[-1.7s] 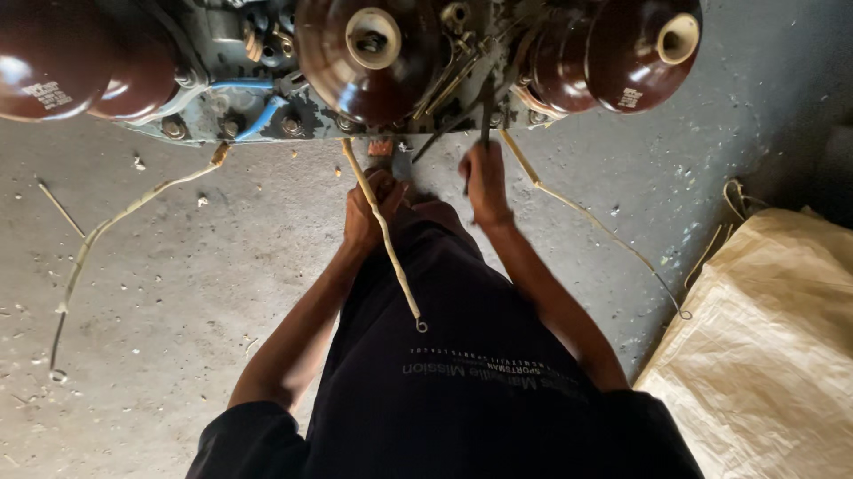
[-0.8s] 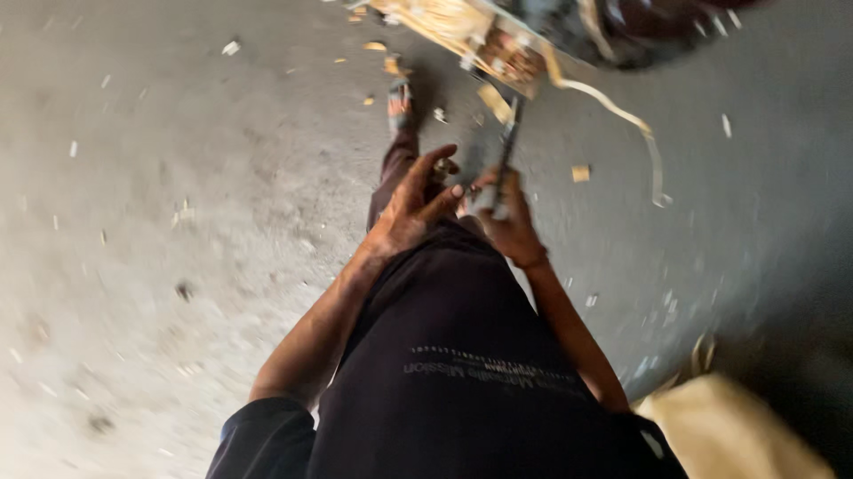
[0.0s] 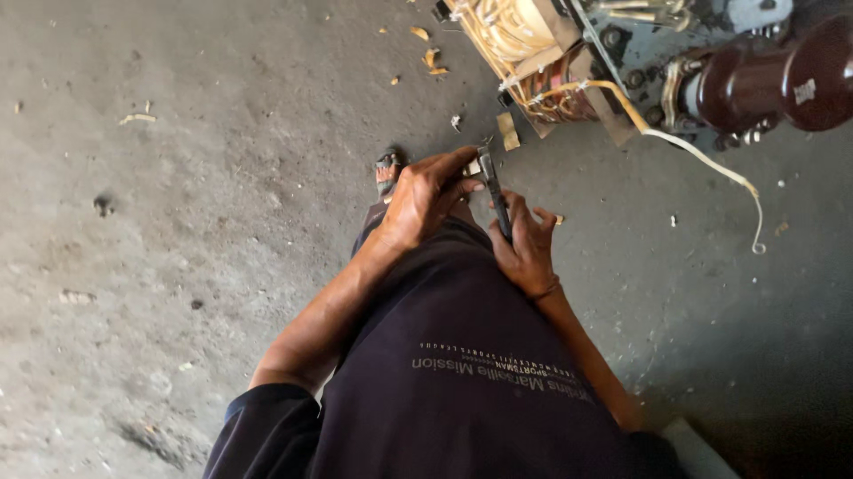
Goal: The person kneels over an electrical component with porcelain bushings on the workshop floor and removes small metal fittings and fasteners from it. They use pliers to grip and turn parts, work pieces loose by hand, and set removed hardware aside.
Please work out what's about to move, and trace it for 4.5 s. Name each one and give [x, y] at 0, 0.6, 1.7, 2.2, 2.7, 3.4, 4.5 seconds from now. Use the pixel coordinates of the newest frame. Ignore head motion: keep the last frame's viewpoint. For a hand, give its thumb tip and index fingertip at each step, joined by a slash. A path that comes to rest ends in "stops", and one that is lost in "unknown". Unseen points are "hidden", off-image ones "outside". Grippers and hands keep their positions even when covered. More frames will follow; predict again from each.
dark metal pliers: [494, 193] [514, 250] [706, 169] stops
brass terminal rod with hex head: [464, 172] [455, 237] [565, 247] [632, 242] [637, 243] [628, 240] [633, 255]
left hand: [478, 188]/[472, 150] [490, 227]/[486, 227] [571, 212]/[581, 204] [610, 219]/[621, 204] [625, 228]/[636, 216] [581, 211]/[596, 201] [623, 232]/[632, 223]
right hand: [495, 223]/[497, 202] [498, 269]/[510, 245] [614, 207]/[584, 214] [642, 253]/[637, 250] [644, 256]/[637, 256] [669, 283]/[677, 273] [636, 265]/[640, 265]

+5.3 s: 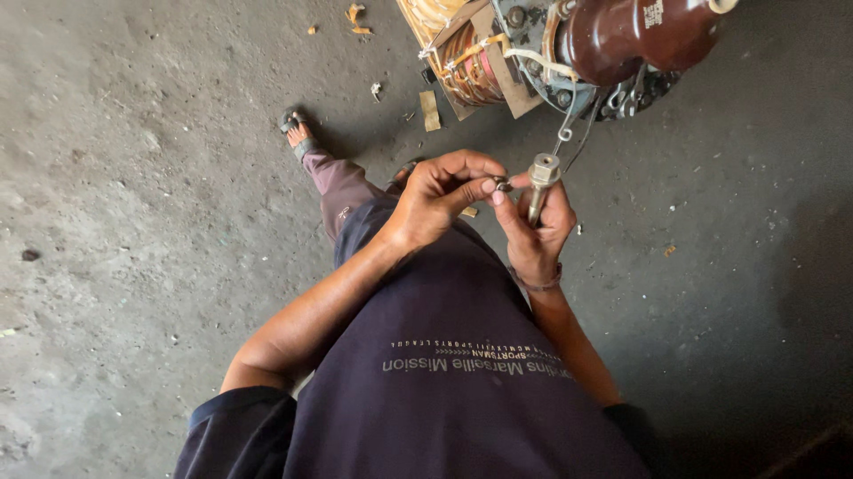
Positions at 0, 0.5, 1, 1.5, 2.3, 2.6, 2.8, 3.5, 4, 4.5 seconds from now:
brass terminal rod with hex head: [538, 194] [536, 210] [522, 202] [564, 102] [574, 88] [556, 77] [570, 72] [573, 77] [575, 94] [597, 58]
small metal screw: [500, 184] [505, 200] [487, 203] [474, 131] [533, 93] [539, 70] [550, 77] [561, 78] [565, 97] [585, 36]
cream sleeved lead wire with loop end: [557, 68] [557, 68] [557, 68] [557, 68] [534, 56] hidden hidden hidden hidden hidden
left hand: [489, 185]/[499, 174] [494, 200]/[501, 196] [476, 191]/[481, 180] [461, 139]/[471, 126] [514, 108]/[524, 87] [525, 72]/[544, 49] [533, 77]/[553, 59] [550, 71]/[573, 53] [558, 85]/[582, 77] [575, 24]/[605, 14]
right hand: [500, 191]/[515, 182] [504, 206]/[515, 199] [495, 202]/[507, 193] [539, 106]/[541, 76] [550, 115]/[536, 106] [548, 89]/[524, 98] [554, 82]/[526, 90] [561, 86]/[529, 88] [562, 100]/[529, 98] [582, 53]/[550, 49]

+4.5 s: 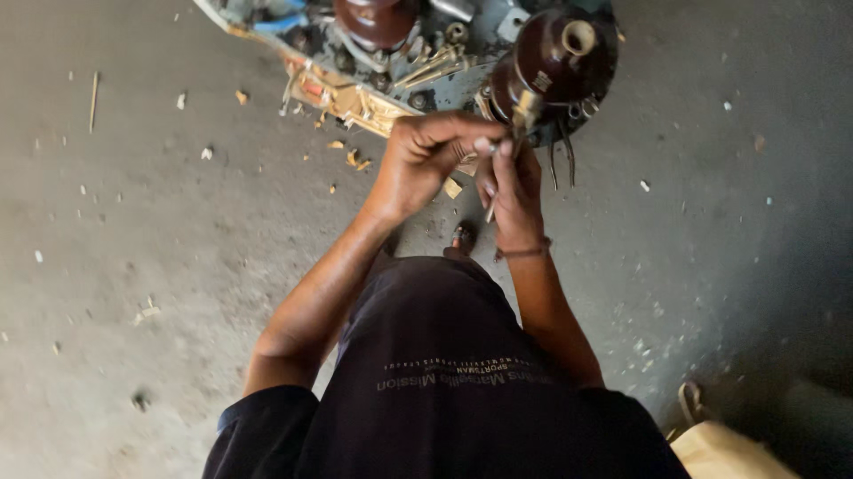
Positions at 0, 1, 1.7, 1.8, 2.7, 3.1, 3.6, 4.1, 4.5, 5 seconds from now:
brass terminal rod with hex head: [518, 133] [544, 152] [555, 257] [562, 263] [552, 263] [549, 269] [543, 269] stops
small metal screw: [494, 145] hidden [572, 194] [572, 204] [567, 230] [564, 232] [558, 234] [556, 232] stops
cream sleeved lead wire with loop end: hidden hidden hidden hidden [588, 157] [560, 164] [524, 148] [514, 152] [496, 143] hidden
left hand: [483, 142]/[497, 127] [509, 162]/[533, 150] [556, 199]/[573, 185] [558, 206]/[574, 195] [554, 224]/[571, 224] [552, 234]/[588, 217] [550, 233]/[566, 227] [551, 234]/[567, 231] [555, 233]/[568, 227] [544, 227]/[558, 221]
right hand: [505, 141]/[484, 146] [522, 159]/[518, 143] [554, 269]/[549, 262] [558, 273]/[563, 270] [561, 277]/[543, 271] [567, 275]/[528, 276] [561, 273]/[519, 276] [557, 281]/[518, 286] [565, 282]/[532, 296] [561, 289]/[534, 299]

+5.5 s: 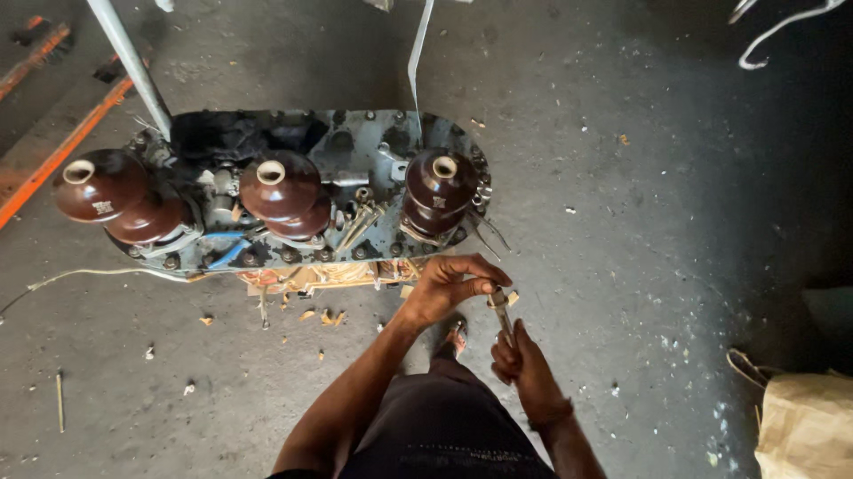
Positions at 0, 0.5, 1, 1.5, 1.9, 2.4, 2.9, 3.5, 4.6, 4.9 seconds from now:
dark metal pliers: [484, 230] [484, 230] [484, 230] [484, 230] [484, 230] [484, 230] [479, 268] [540, 342] [483, 343] [483, 362]
brass terminal rod with hex head: [503, 317] [502, 308] [500, 314] [473, 312] [460, 338] [401, 338] [432, 343] [468, 367] [455, 373] [466, 386]
small metal screw: [496, 287] [490, 282] [492, 285] hidden hidden hidden hidden [483, 364] hidden hidden
cream sleeved lead wire with loop end: hidden hidden hidden hidden [415, 271] [400, 298] [424, 292] [446, 298] [424, 307] [424, 316]
left hand: [491, 289]/[499, 282] [487, 284]/[497, 278] [489, 283]/[495, 277] [467, 281]/[472, 278] [453, 305]/[456, 302] [383, 347]/[417, 333] [437, 366]/[463, 337] [505, 404]/[498, 377] [489, 395]/[477, 395] [502, 391]/[491, 395]
right hand: [526, 326]/[513, 359] [516, 313]/[513, 342] [517, 314]/[512, 349] [485, 318]/[474, 347] [465, 340]/[454, 367] [453, 298]/[469, 272] [479, 286]/[492, 276] [571, 365]/[564, 325] [527, 314]/[528, 302] [525, 349]/[528, 332]

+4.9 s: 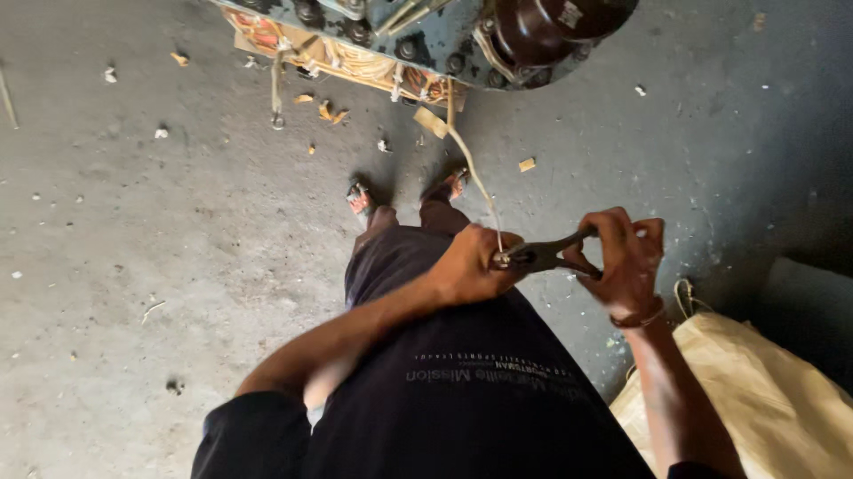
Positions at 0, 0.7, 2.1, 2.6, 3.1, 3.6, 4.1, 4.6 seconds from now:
dark metal pliers: [546, 254] [555, 250] [592, 202] [551, 117] [556, 107] [554, 92] [559, 155] [458, 165]
brass terminal rod with hex head: [498, 261] [506, 260] hidden outside stops
cream sleeved lead wire with loop end: [469, 160] [474, 168] hidden [450, 51] stops
brass terminal rod with hex head: hidden hidden [399, 22] [399, 22] [399, 22] [380, 38] [390, 108] [384, 204]
left hand: [530, 275]/[514, 273] [531, 267]/[529, 264] unknown
right hand: [568, 240]/[585, 226] [591, 218]/[603, 220] [565, 225]/[562, 229] [529, 148]/[543, 143] [537, 125]/[569, 116] [533, 113]/[571, 96] [531, 198]/[544, 179] [468, 178]/[466, 168]

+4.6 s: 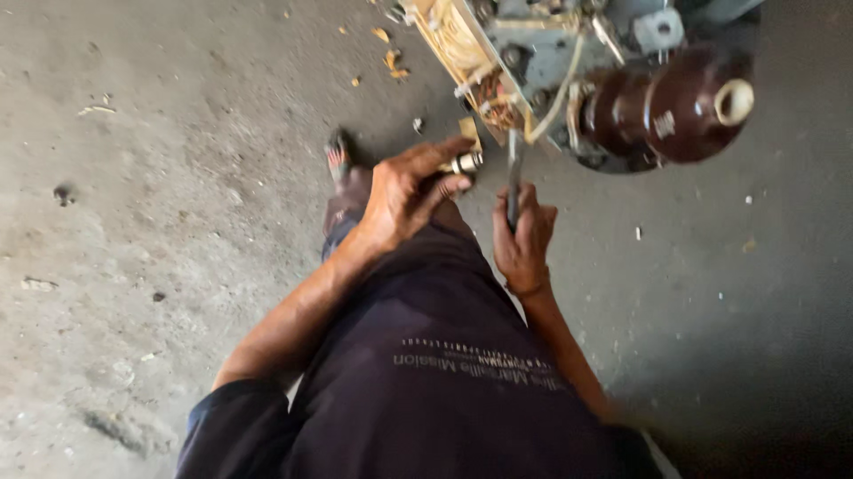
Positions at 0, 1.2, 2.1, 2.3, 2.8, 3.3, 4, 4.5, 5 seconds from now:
dark metal pliers: [513, 184] [378, 205] [477, 118] [522, 98] [513, 101] [513, 101] [513, 101] [545, 106] [450, 160]
brass terminal rod with hex head: [450, 166] [312, 173] [314, 166] [317, 170] [365, 139] [361, 164] [298, 199] [250, 170] [187, 93]
left hand: [473, 188]/[472, 145] [341, 198]/[339, 176] [339, 122]/[358, 133] [337, 131]/[357, 130] [350, 88]/[375, 76] [364, 129]/[380, 121] [303, 139]/[349, 143] [250, 116]/[277, 105] [305, 117]/[288, 75]
right hand: [499, 202]/[503, 194] [371, 226]/[392, 203] [452, 123]/[463, 135] [495, 70]/[539, 94] [388, 157]/[374, 179] [415, 194]/[412, 202] [371, 200]/[361, 220] [494, 80]/[563, 118] [430, 153]/[428, 162]

